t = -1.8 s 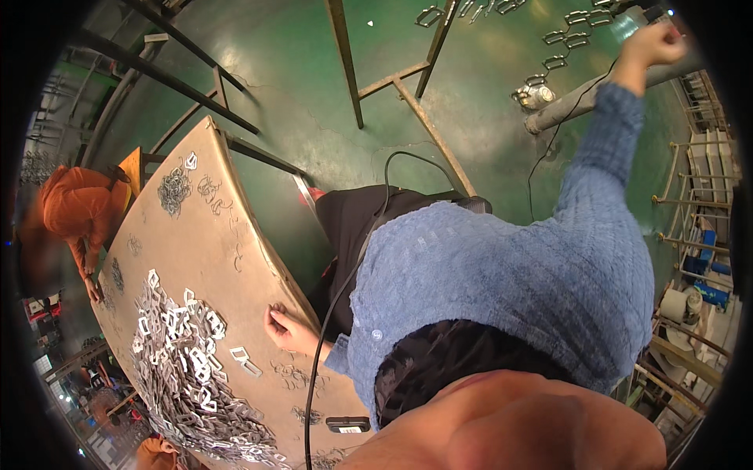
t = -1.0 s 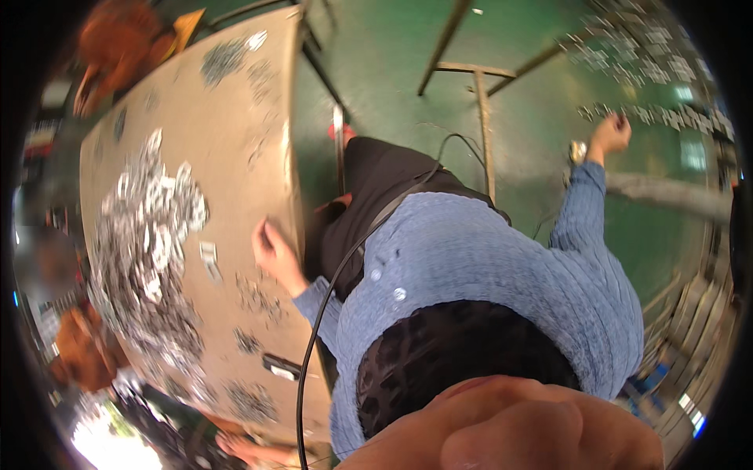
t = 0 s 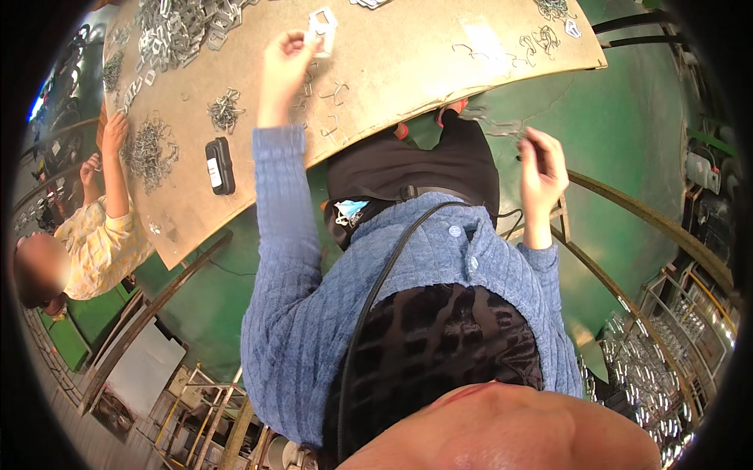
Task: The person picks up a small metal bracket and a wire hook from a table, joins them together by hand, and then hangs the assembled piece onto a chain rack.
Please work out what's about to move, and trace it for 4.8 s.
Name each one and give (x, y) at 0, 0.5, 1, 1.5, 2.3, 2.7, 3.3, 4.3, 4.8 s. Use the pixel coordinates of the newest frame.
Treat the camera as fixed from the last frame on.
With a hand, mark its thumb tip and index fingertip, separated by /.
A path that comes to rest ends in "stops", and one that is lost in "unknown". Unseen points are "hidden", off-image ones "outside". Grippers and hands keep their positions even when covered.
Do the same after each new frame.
chain of linked metal brackets: (494, 123) (405, 139) (403, 142) (397, 149) (395, 134) (404, 127) hidden (402, 128) (394, 135)
square metal bracket: (322, 32) (387, 118) (389, 129) (391, 137) (386, 121) (396, 114) (401, 124) hidden hidden
bent wire hook: hidden hidden hidden hidden (383, 70) (396, 99) (406, 109) (410, 121) (402, 132)
left hand: (319, 39)/(312, 34) (379, 124)/(369, 103) (381, 130)/(366, 101) (389, 148)/(383, 141) (380, 133)/(379, 130) (397, 125)/(396, 122) (408, 140)/(407, 132) (378, 105)/(376, 96) (380, 118)/(377, 108)
right hand: (524, 142)/(528, 130) (420, 137)/(418, 127) (415, 142)/(416, 129) (406, 158)/(402, 137) (394, 70)/(388, 61) (407, 110)/(407, 106) (405, 121)/(409, 112) (415, 128)/(415, 124) (404, 140)/(407, 132)

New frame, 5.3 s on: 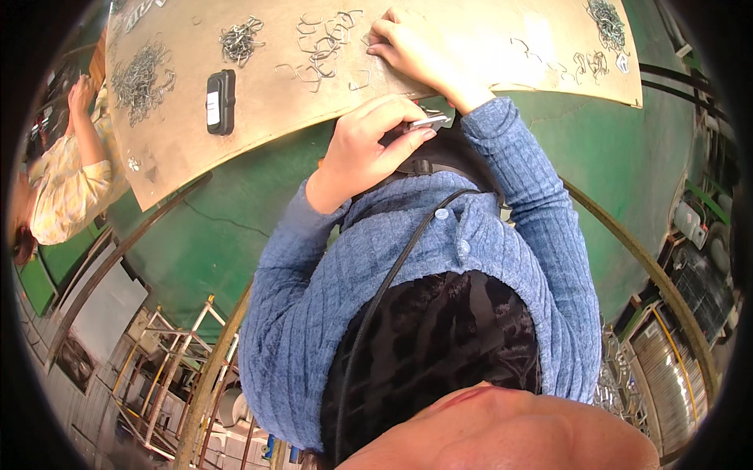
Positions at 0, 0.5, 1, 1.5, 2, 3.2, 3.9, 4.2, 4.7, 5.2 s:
chain of linked metal brackets: hidden hidden hidden hidden hidden (445, 117) (440, 115) (439, 118) (427, 122) (416, 126)
square metal bracket: (427, 122) (444, 108) (462, 92) (450, 98) (451, 97) hidden hidden hidden hidden hidden
square metal bracket: hidden hidden hidden hidden hidden (418, 11) (391, 10) (425, 64) (439, 112) (420, 138)
square metal bracket: hidden hidden hidden hidden hidden (426, 13) (407, 14) stops
square metal bracket: hidden hidden hidden hidden hidden (429, 16) (411, 17) stops
bent wire hook: (369, 42) (473, 59) (501, 86) (474, 94) (480, 87) (468, 115) (461, 115) (459, 114) hidden hidden
left hand: (428, 134)/(423, 121) (442, 117)/(435, 109) (456, 107)/(448, 97) (454, 107)/(457, 93) (455, 106)/(454, 93) (412, 25)/(416, 8) (380, 8)/(374, 3) (414, 77)/(412, 67) (422, 129)/(409, 115) (407, 151)/(394, 140)
right hand: (374, 45)/(380, 34) (476, 57)/(481, 54) (509, 98)/(507, 76) (469, 107)/(470, 98) (465, 102)/(470, 96) (455, 132)/(467, 126) (449, 129)/(459, 123) (446, 127)/(455, 120) (443, 126)/(448, 112) (371, 82)/(371, 73)

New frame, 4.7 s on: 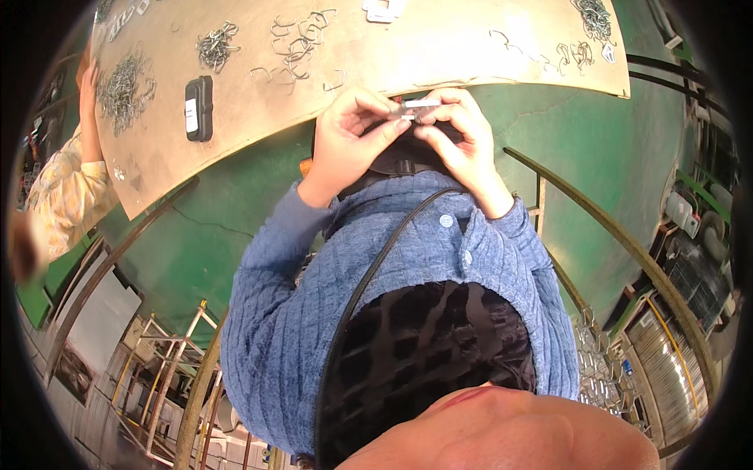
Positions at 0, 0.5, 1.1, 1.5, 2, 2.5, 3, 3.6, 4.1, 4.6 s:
chain of linked metal brackets: (406, 118) (394, 123) (435, 105) (436, 109) hidden hidden hidden (431, 105) (420, 106) hidden
square metal bracket: (418, 108) (398, 135) (435, 91) (439, 93) (440, 99) (434, 101) (448, 108) (443, 107) (429, 107) hidden
square metal bracket: (381, 8) (381, 8) (381, 8) (381, 8) (381, 8) (381, 8) (381, 8) (390, 7) (383, 45) (402, 76)
bent wire hook: (334, 81) (340, 85) (494, 78) (481, 89) (459, 90) (454, 80) (475, 82) (471, 96) (446, 96) (432, 104)
left hand: (400, 126)/(386, 112) (385, 149)/(372, 138) (418, 109)/(405, 95) (421, 112)/(409, 95) (421, 115)/(416, 104) (422, 114)/(417, 107) (429, 125)/(426, 113) (398, 9)/outside (374, 51)/(383, 47) (409, 86)/(410, 76)
right hand: (422, 122)/(428, 108) (351, 79)/(350, 70) (507, 87)/(501, 70) (495, 104)/(495, 86) (460, 105)/(467, 100) (453, 94)/(455, 92) (464, 99)/(468, 99) (449, 111)/(461, 108) (433, 111)/(442, 107) (424, 115)/(433, 111)

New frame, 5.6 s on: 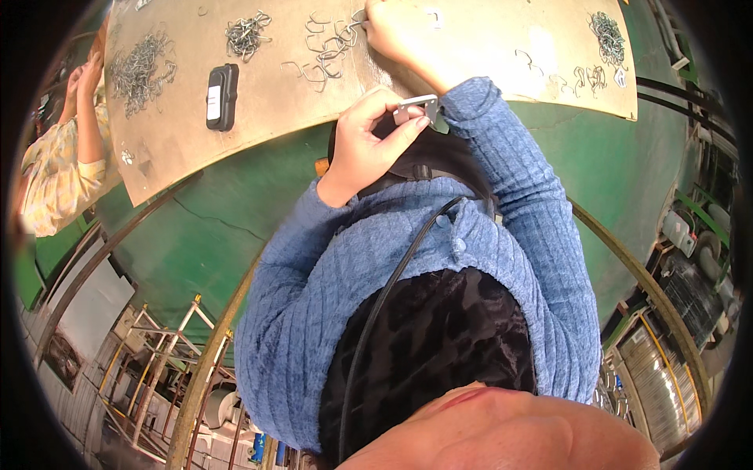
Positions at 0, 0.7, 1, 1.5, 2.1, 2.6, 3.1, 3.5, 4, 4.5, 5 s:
chain of linked metal brackets: hidden hidden hidden hidden (464, 117) hidden hidden hidden hidden (446, 131) (451, 124)
square metal bracket: (418, 103) (482, 104) (481, 109) (489, 118) (490, 122) hidden hidden hidden hidden hidden hidden
square metal bracket: (434, 24) (434, 24) (434, 24) (434, 24) (453, 39) (469, 96) (456, 103) (480, 127) (480, 135) (470, 125) (476, 116)
bent wire hook: (358, 19) (499, 91) (495, 88) (497, 105) (494, 114) (460, 115) (451, 121) hidden hidden hidden hidden
left hand: (422, 121)/(410, 121) (473, 115)/(465, 105) (475, 121)/(466, 109) (477, 135)/(476, 118) (440, 31)/(450, 24) (453, 87)/(465, 65) (435, 93)/(452, 81) (446, 125)/(463, 107) (471, 229)/(496, 230) (453, 237)/(470, 245) (436, 259)/(458, 254)
right hand: (396, 9)/(404, 5) (498, 108)/(498, 103) (493, 104)/(492, 98) (498, 111)/(503, 108) (481, 128)/(492, 124) (459, 128)/(463, 121) (451, 132)/(457, 124) (457, 127)/(464, 111) (470, 126)/(472, 105) (473, 117)/(476, 101) (482, 112)/(485, 95)

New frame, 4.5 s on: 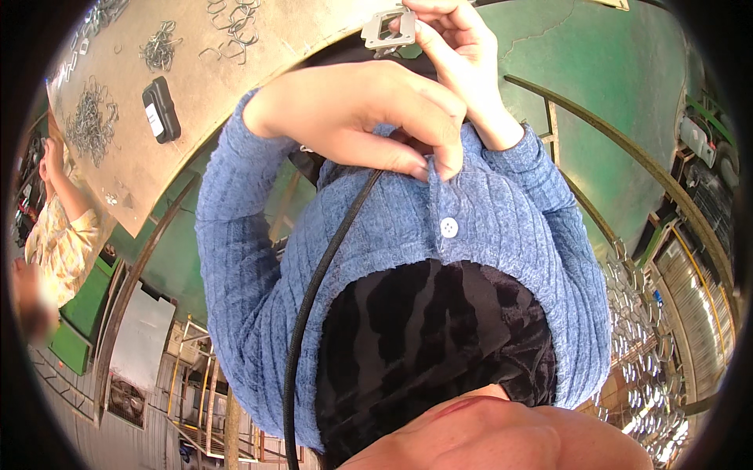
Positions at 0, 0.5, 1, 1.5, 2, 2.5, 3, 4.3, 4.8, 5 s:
chain of linked metal brackets: (386, 51) (394, 42) (399, 35) (398, 33) (400, 31) stops
square metal bracket: (389, 29) (401, 18) (411, 11) (413, 10) (415, 11) (427, 15) (421, 14) (428, 13) (425, 16) (424, 18)
left hand: (414, 174)/(437, 179) (401, 206)/(430, 193) (406, 189)/(443, 186) (427, 176)/(462, 175) (431, 163)/(447, 146) (397, 173)/(414, 173) (420, 158)/(461, 154) (406, 168)/(424, 154) (395, 175)/(412, 164) (395, 181)/(416, 175)
right hand: (413, 24)/(411, 6) (426, 17)/outside (435, 12)/outside (438, 9)/outside (442, 6)/outside (450, 6)/outside (445, 5)/outside (451, 4)/outside stops

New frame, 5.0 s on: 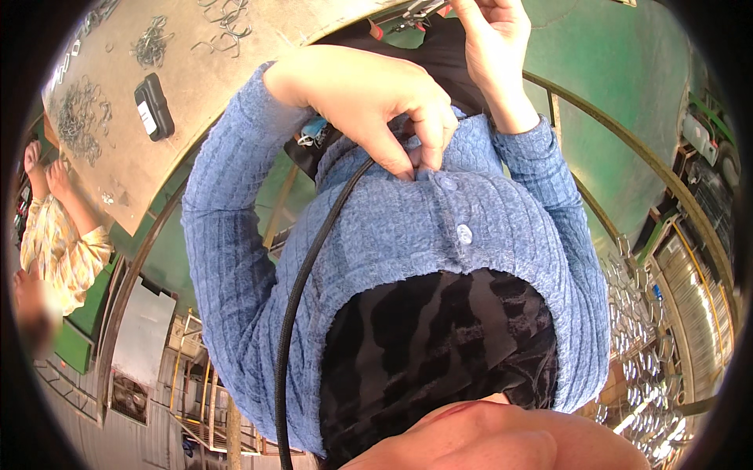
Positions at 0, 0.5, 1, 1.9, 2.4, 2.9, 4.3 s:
square metal bracket: (427, 6) (423, 7) (427, 5) (430, 2) outside outside (410, 7)
left hand: (396, 178)/(419, 171) (397, 181)/(430, 177) (418, 142)/(447, 133) (413, 155)/(429, 156) (414, 167)/(432, 150) (422, 156)/(421, 137) (377, 9)/outside
right hand: outside outside outside outside outside outside (404, 21)/outside

